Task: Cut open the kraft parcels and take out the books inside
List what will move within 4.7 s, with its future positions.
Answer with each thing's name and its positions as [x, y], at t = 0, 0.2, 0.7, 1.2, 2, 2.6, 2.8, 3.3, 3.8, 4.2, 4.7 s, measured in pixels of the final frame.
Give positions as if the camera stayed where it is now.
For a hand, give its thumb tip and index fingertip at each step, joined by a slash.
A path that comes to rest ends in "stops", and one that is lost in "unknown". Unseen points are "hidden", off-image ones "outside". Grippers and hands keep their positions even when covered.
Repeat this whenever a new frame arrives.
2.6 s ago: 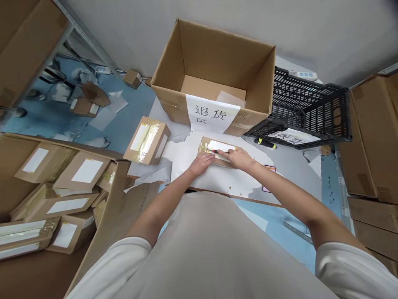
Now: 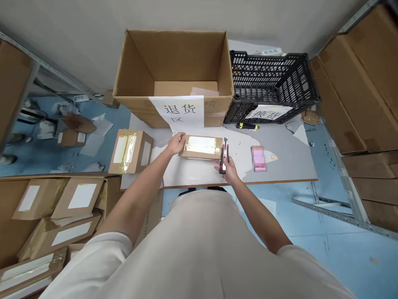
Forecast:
red and black utility knife: [224, 156] [223, 142] [219, 170] [231, 150] [230, 160] [245, 162] [235, 158] [230, 167] stops
left hand: [184, 139]/[185, 135] [187, 157]/[187, 157] [193, 145]/[185, 131] [191, 154]/[183, 139] [199, 160]/[199, 136] [201, 158]/[198, 134] [199, 159]/[196, 141] [191, 156]/[195, 158] [196, 159]/[195, 156] [197, 156]/[193, 147] [193, 159]/[180, 136]
right hand: [226, 157]/[225, 155] [221, 142]/[220, 140] [219, 170]/[220, 168] [230, 154]/[230, 149] [232, 166]/[231, 155] [244, 167]/[248, 158] [235, 167]/[238, 158] [214, 146]/[210, 137] [212, 133]/[210, 130] [211, 156]/[210, 157] [212, 149]/[206, 144]

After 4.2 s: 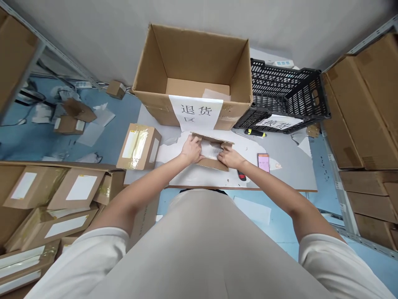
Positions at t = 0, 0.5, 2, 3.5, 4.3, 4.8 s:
small taped kraft parcel: [211, 152] [209, 151] [232, 155] stops
cream, red and blue paperback book: hidden hidden [187, 148] [202, 149] [204, 150] [205, 153]
white wrapping sheet: [210, 151] [210, 151] [186, 158] [164, 163] stops
left hand: [208, 158]/[203, 148] [203, 160]/[191, 137] [186, 166]/[179, 146] [177, 168]/[181, 156] [171, 172]/[182, 160] [175, 172]/[178, 159]
right hand: [221, 159]/[219, 159] [223, 153]/[216, 147] [193, 194]/[185, 179] [234, 128]/[230, 126] [223, 123]/[224, 123] [229, 118]/[226, 118]

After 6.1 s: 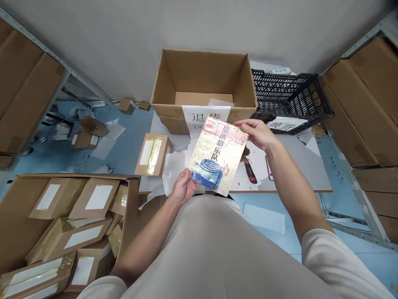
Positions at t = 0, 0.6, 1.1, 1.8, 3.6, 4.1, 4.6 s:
small taped kraft parcel: [245, 153] [245, 153] [245, 153] [221, 150] [277, 255] [245, 214] [245, 214]
cream, red and blue paperback book: [218, 155] [224, 89] [227, 100] hidden hidden hidden hidden
white wrapping sheet: [175, 169] [175, 169] [175, 169] [175, 169] [302, 232] [258, 211] hidden
left hand: [191, 168]/[197, 167] [183, 153]/[191, 151] [200, 172]/[195, 170] [209, 164]/[206, 159] [299, 239]/[297, 233] [237, 175]/[233, 170] unknown
right hand: [240, 126]/[235, 124] [252, 76]/[248, 72] [232, 89]/[232, 86] unknown

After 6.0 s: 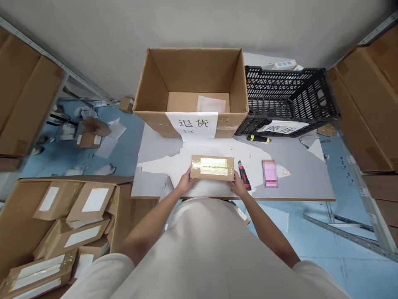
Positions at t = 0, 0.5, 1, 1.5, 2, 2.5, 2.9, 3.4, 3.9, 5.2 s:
small taped kraft parcel: [212, 168] [210, 168] [208, 167] [207, 172] [208, 177] [207, 175] [207, 172] stops
red and black utility knife: [244, 175] [244, 175] [244, 175] [244, 175] [244, 175] [244, 175] [244, 175] [244, 175] [244, 175] [201, 171]
left hand: [200, 180]/[196, 167] [191, 172]/[191, 167] [185, 170]/[187, 166] [187, 173]/[187, 174] [184, 183]/[187, 174] [187, 172]/[189, 173] [183, 175]/[184, 169] [189, 179]/[188, 175] [196, 182]/[195, 173] [199, 181]/[205, 177]
right hand: [229, 182]/[230, 170] [228, 176]/[226, 172] [228, 171]/[225, 169] [226, 176]/[224, 176] [228, 181]/[225, 175] [225, 173]/[223, 174] [228, 176]/[226, 172] [225, 178]/[224, 179] [228, 173]/[226, 174] [210, 173]/[196, 169]

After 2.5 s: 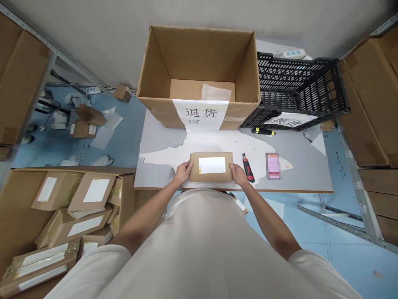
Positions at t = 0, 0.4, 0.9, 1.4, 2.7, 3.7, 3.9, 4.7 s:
red and black utility knife: [248, 168] [248, 168] [248, 168] [248, 168] [205, 162] [248, 169] [245, 171] [243, 183]
left hand: [192, 164]/[193, 165] [187, 167]/[188, 160] [194, 171]/[193, 167] [202, 173]/[201, 165] [204, 173]/[210, 169] [209, 174]/[208, 151] stops
right hand: [231, 165]/[227, 166] [233, 168]/[230, 165] [231, 170]/[229, 170] [234, 165]/[231, 166] [216, 165]/[202, 160] [250, 176]/[249, 167] [247, 176]/[246, 167] [245, 188]/[240, 177]

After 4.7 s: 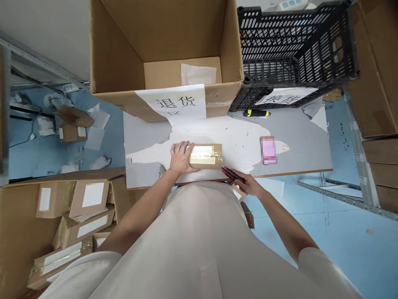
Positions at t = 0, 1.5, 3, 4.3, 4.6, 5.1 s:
small taped kraft parcel: [204, 156] [196, 152] [194, 152] [196, 159] [195, 158] [194, 149]
red and black utility knife: [233, 174] [220, 166] [244, 166] [226, 160] [224, 152] [202, 147]
left hand: [197, 167]/[194, 144] [191, 134]/[189, 127] [197, 165]/[190, 140] [180, 172]/[178, 167] [175, 155]/[175, 160] [185, 162]/[190, 158]
right hand: [235, 179]/[231, 167] [221, 166]/[220, 166] [241, 172]/[239, 165] [224, 165]/[225, 162] [222, 155]/[223, 153] [207, 154]/[201, 144]

